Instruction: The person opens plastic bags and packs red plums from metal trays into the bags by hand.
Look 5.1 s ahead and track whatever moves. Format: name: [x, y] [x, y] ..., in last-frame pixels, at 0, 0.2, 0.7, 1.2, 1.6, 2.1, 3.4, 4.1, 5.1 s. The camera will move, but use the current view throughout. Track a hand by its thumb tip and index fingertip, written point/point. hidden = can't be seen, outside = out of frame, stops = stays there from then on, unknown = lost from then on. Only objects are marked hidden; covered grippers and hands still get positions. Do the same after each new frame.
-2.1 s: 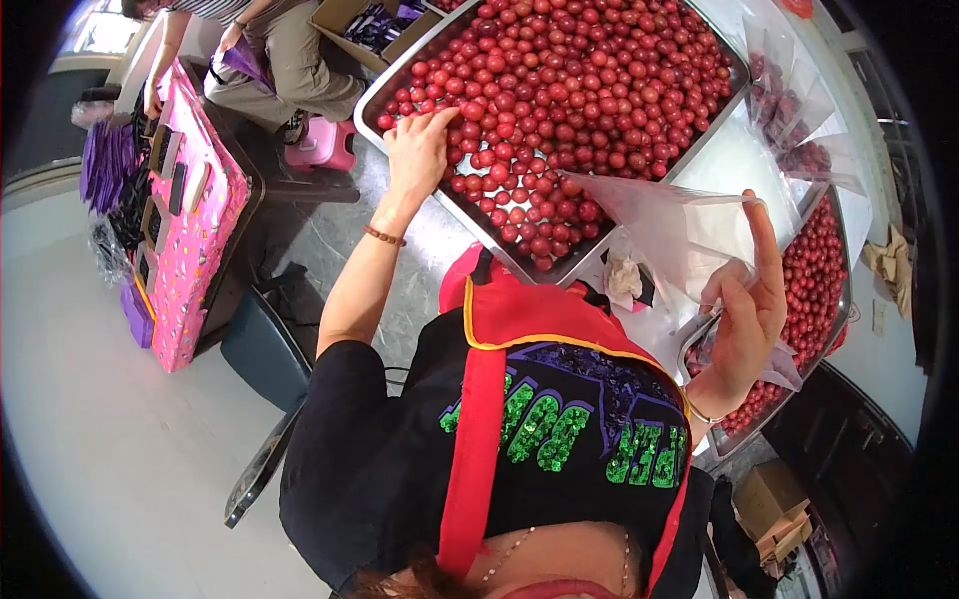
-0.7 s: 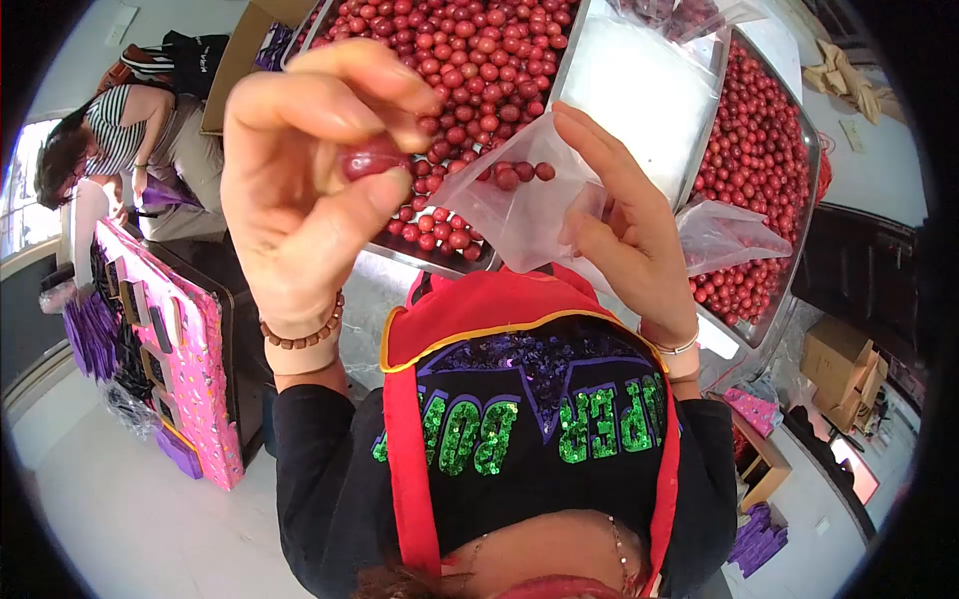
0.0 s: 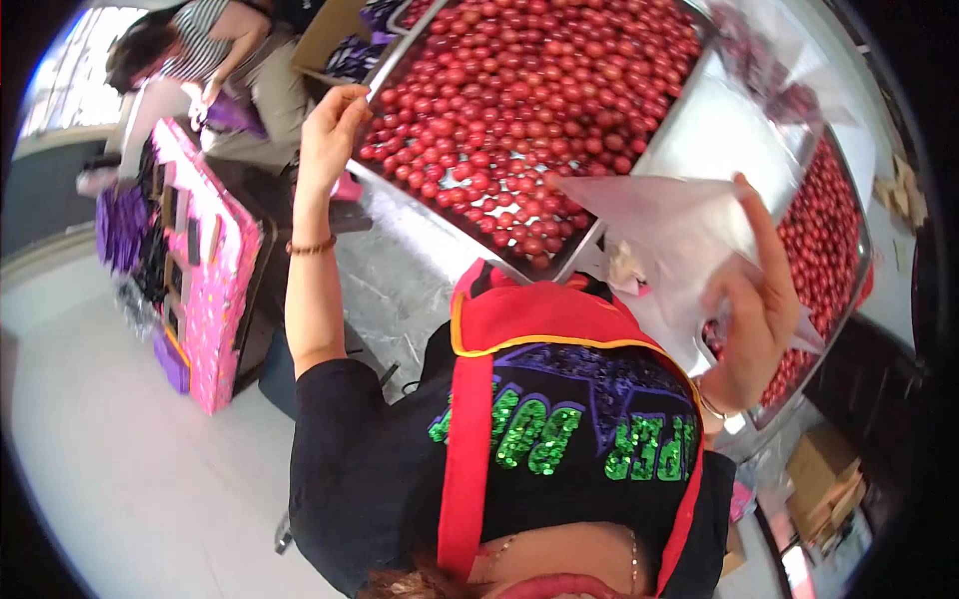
clear plastic bag with plums: [667, 240] [673, 229] [655, 225] [653, 215] [667, 211] [665, 208] [669, 208] [663, 215] [660, 214]
left hand: [362, 102]/[368, 95] [355, 146]/[354, 138] [378, 142]/[373, 120] [390, 143]/[376, 113] [385, 127]/[384, 121] [374, 115]/[402, 117] [426, 138]/[442, 149] [463, 135]/[458, 112] [485, 153]/[494, 131]
right hand: [728, 278]/[743, 190] [750, 263]/[761, 194] [734, 255]/[744, 185] [734, 251]/[746, 179] [747, 248]/[759, 177] [744, 245]/[757, 176] [744, 250]/[759, 181] [733, 252]/[747, 179] [724, 247]/[737, 177]

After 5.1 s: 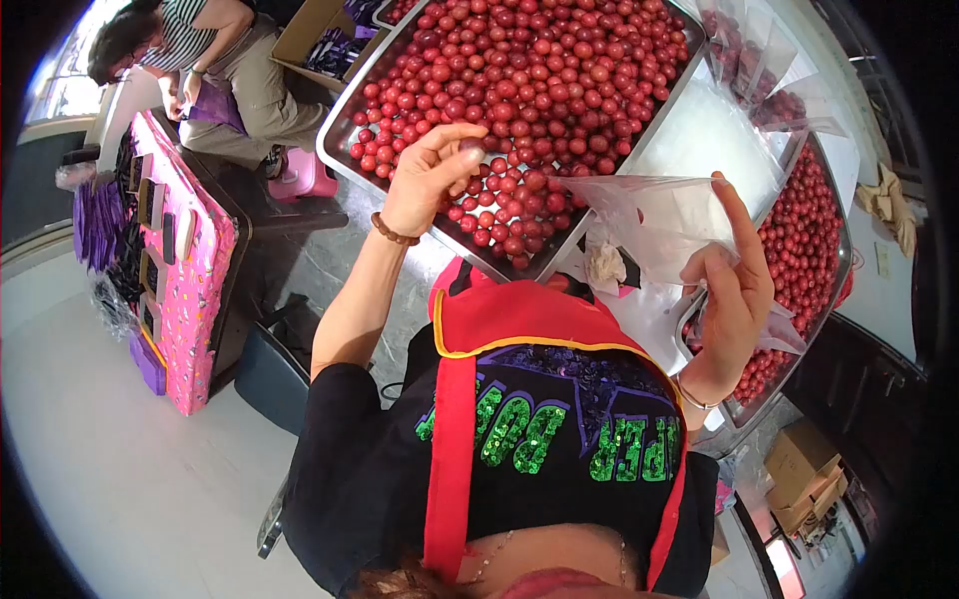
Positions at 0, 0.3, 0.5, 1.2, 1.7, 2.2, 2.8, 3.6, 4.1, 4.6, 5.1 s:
clear plastic bag with plums: [649, 219] [650, 218] [651, 219] [689, 204] [671, 212] [663, 209] [663, 208] [668, 213] [671, 206] [687, 244] [676, 227]
red plum: [472, 148] [475, 154] [497, 142] [690, 247] hidden hidden hidden hidden hidden hidden hidden
left hand: [471, 151]/[481, 130] [484, 157]/[483, 138] [497, 146]/[493, 125] [664, 255]/[704, 261] [453, 144]/[458, 130] [473, 201]/[464, 162] [462, 145]/[458, 127] [455, 106]/[452, 96] [473, 103]/[502, 103] [681, 225]/[729, 219] [602, 140]/[627, 128]
right hand: [712, 253]/[727, 184] [708, 257]/[720, 187] [696, 260]/[709, 187] [684, 269]/[707, 194] [723, 254]/[736, 187] [727, 241]/[740, 176] [730, 244]/[746, 177] [733, 251]/[753, 186] [718, 255]/[732, 186] [703, 268]/[725, 196] [724, 261]/[745, 196]

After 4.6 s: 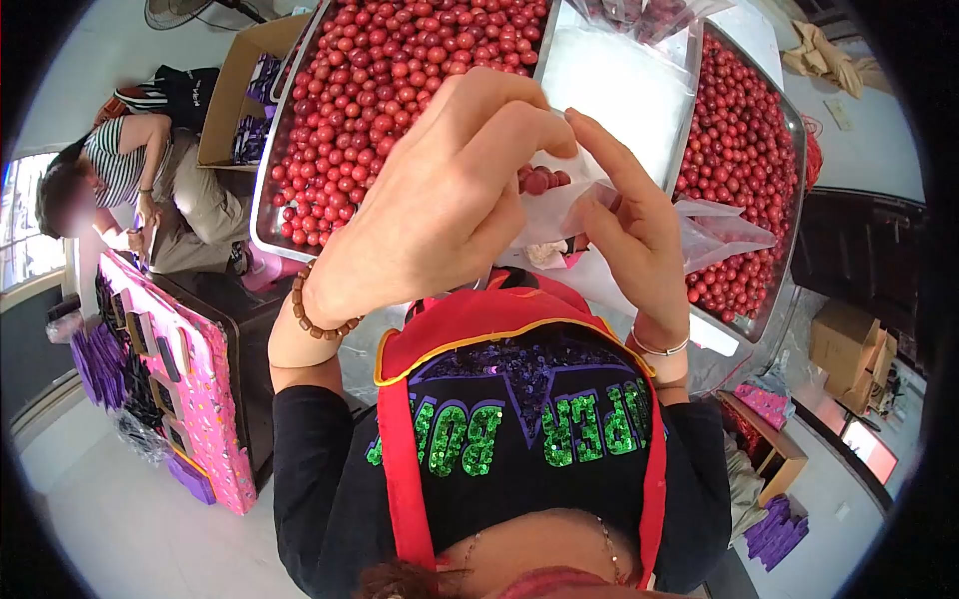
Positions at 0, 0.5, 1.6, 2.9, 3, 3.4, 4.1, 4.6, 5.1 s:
clear plastic bag with plums: [557, 195] [547, 182] [524, 189] [532, 186] [533, 181] [518, 174] [539, 197] [551, 196] [562, 195]
handful of red plums: hidden hidden [341, 158] hidden hidden [368, 150] [446, 141] [584, 141] hidden
left hand: [514, 185]/[554, 153] [424, 143]/[434, 122] [328, 128]/[343, 120] [393, 96]/[375, 90] [388, 98]/[373, 94] [352, 129]/[362, 114] [512, 168]/[510, 145] [604, 159]/[625, 137] [542, 188]/[563, 159]
right hand: [590, 210]/[575, 128] [611, 192]/[605, 115] [597, 186]/[588, 108] [598, 184]/[586, 108] [595, 184]/[583, 108] [588, 176]/[577, 97] [573, 192]/[548, 111] [579, 201]/[558, 115] [585, 206]/[564, 122]

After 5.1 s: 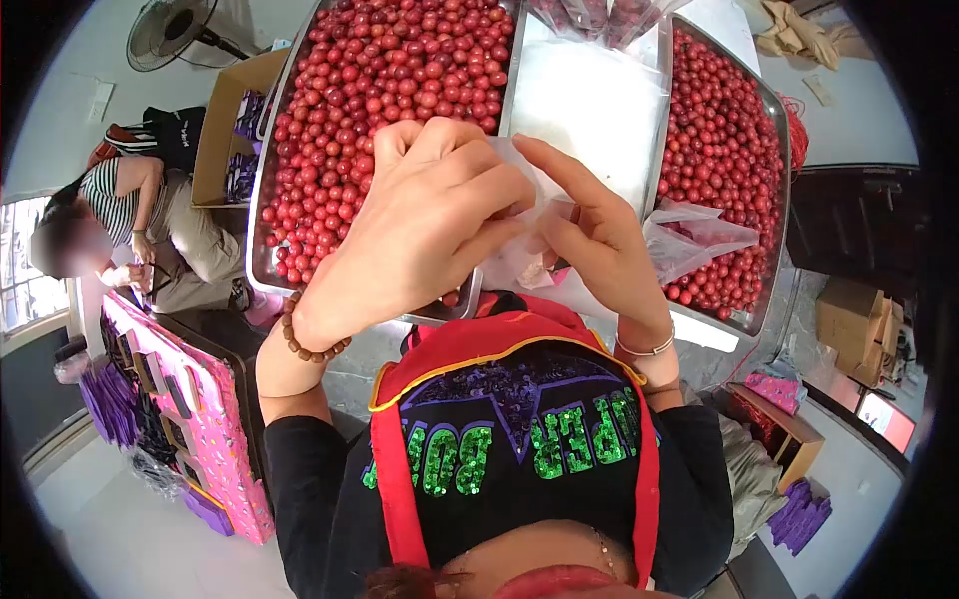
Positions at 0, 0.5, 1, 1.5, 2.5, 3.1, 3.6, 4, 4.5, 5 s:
clear plastic bag with plums: [527, 225] [508, 207] [504, 219] [516, 217] [556, 176] [553, 171] [560, 114] [568, 123] [584, 107] [520, 96]
dark red plum: hidden hidden hidden hidden [306, 214] [336, 208] [361, 200] hidden hidden hidden
left hand: [502, 224]/[519, 194] [331, 198]/[326, 185] [304, 171]/[281, 160] [301, 155]/[290, 141] [284, 202]/[310, 184] [348, 199]/[343, 187] [350, 184]/[369, 189] [354, 179]/[376, 196] [381, 188]/[386, 179] [417, 205]/[410, 179]
right hand: [552, 232]/[523, 152] [549, 217]/[524, 146] [539, 239]/[509, 159] [553, 224]/[529, 142] [600, 178]/[603, 110] [597, 168]/[600, 100] [615, 106]/[624, 47] [615, 90]/[617, 29] [635, 86]/outside [571, 80]/[536, 16]

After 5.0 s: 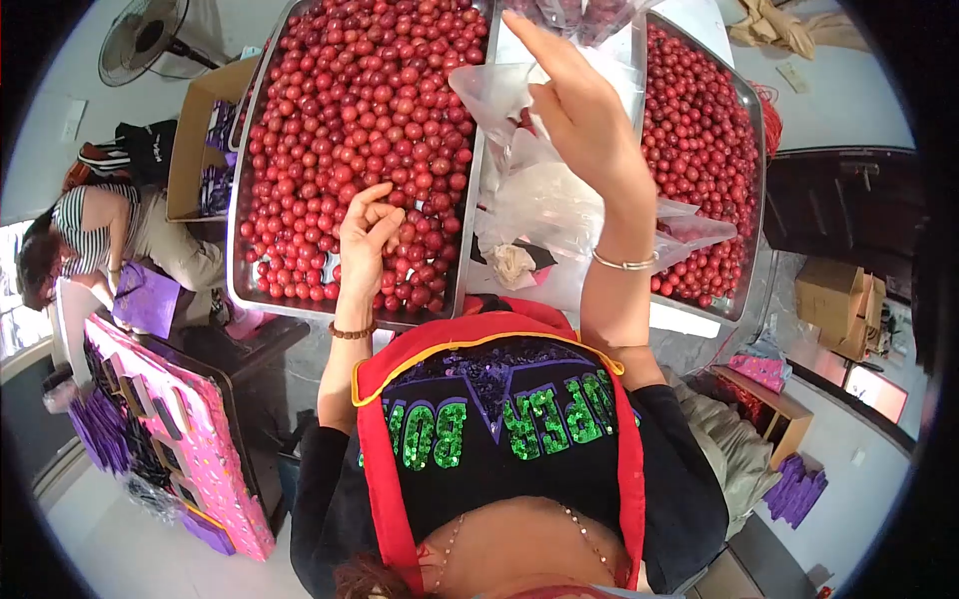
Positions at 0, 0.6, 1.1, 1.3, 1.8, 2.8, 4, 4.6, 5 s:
crumpled white tissue: [511, 264] [511, 264] [511, 264] [511, 264] [511, 264] [511, 264] [515, 253] [475, 238] [478, 232]
dark red plum: hidden [389, 212] [420, 231] [448, 239] [684, 242] hidden hidden hidden hidden
left hand: [398, 214]/[389, 188] [317, 201]/[366, 161] [347, 222]/[382, 174] [429, 235]/[452, 213] [675, 259]/[680, 215] [529, 226]/[537, 243] [454, 228]/[478, 222] [463, 235]/[479, 237] [418, 211]/[479, 218]
right hand: [554, 87]/[520, 24] [410, 232]/[403, 187] [415, 251]/[417, 211] [446, 259]/[447, 215] [680, 272]/[702, 249] [633, 305]/[656, 279] [525, 266]/[528, 249] [488, 251]/[487, 231] [509, 228]/[502, 214]

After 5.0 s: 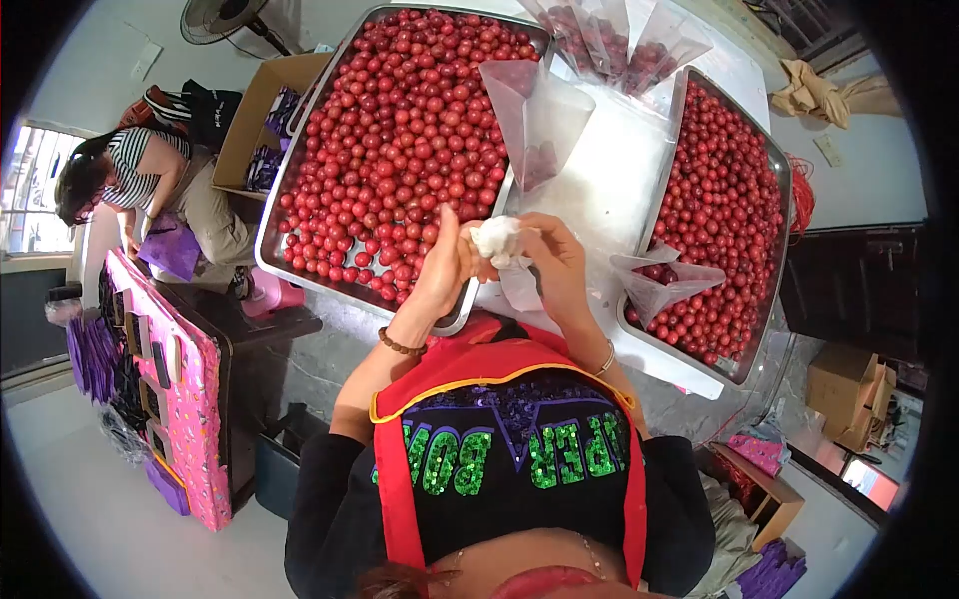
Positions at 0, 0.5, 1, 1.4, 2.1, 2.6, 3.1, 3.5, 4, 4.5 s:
crumpled white tissue: [496, 240] [471, 239] [488, 210] [494, 204] [521, 270] [532, 276] [524, 272] [517, 277] [509, 278] [501, 278]
left hand: [443, 206]/[499, 227] [409, 204]/[495, 191] [393, 213]/[484, 203] [400, 226]/[483, 215] [508, 271]/[510, 255] [521, 308]/[532, 299] [372, 245]/[367, 229] [250, 246]/[226, 250] [378, 261]/[366, 238] [387, 265]/[380, 247]
right hand: [523, 237]/[519, 224] [476, 264]/[472, 247] [500, 226]/[497, 212] [504, 211]/[500, 201] [528, 261]/[519, 250] [536, 273]/[522, 265] [527, 279]/[529, 256] [506, 280]/[504, 260] [471, 273]/[467, 253] [419, 275]/[414, 251]

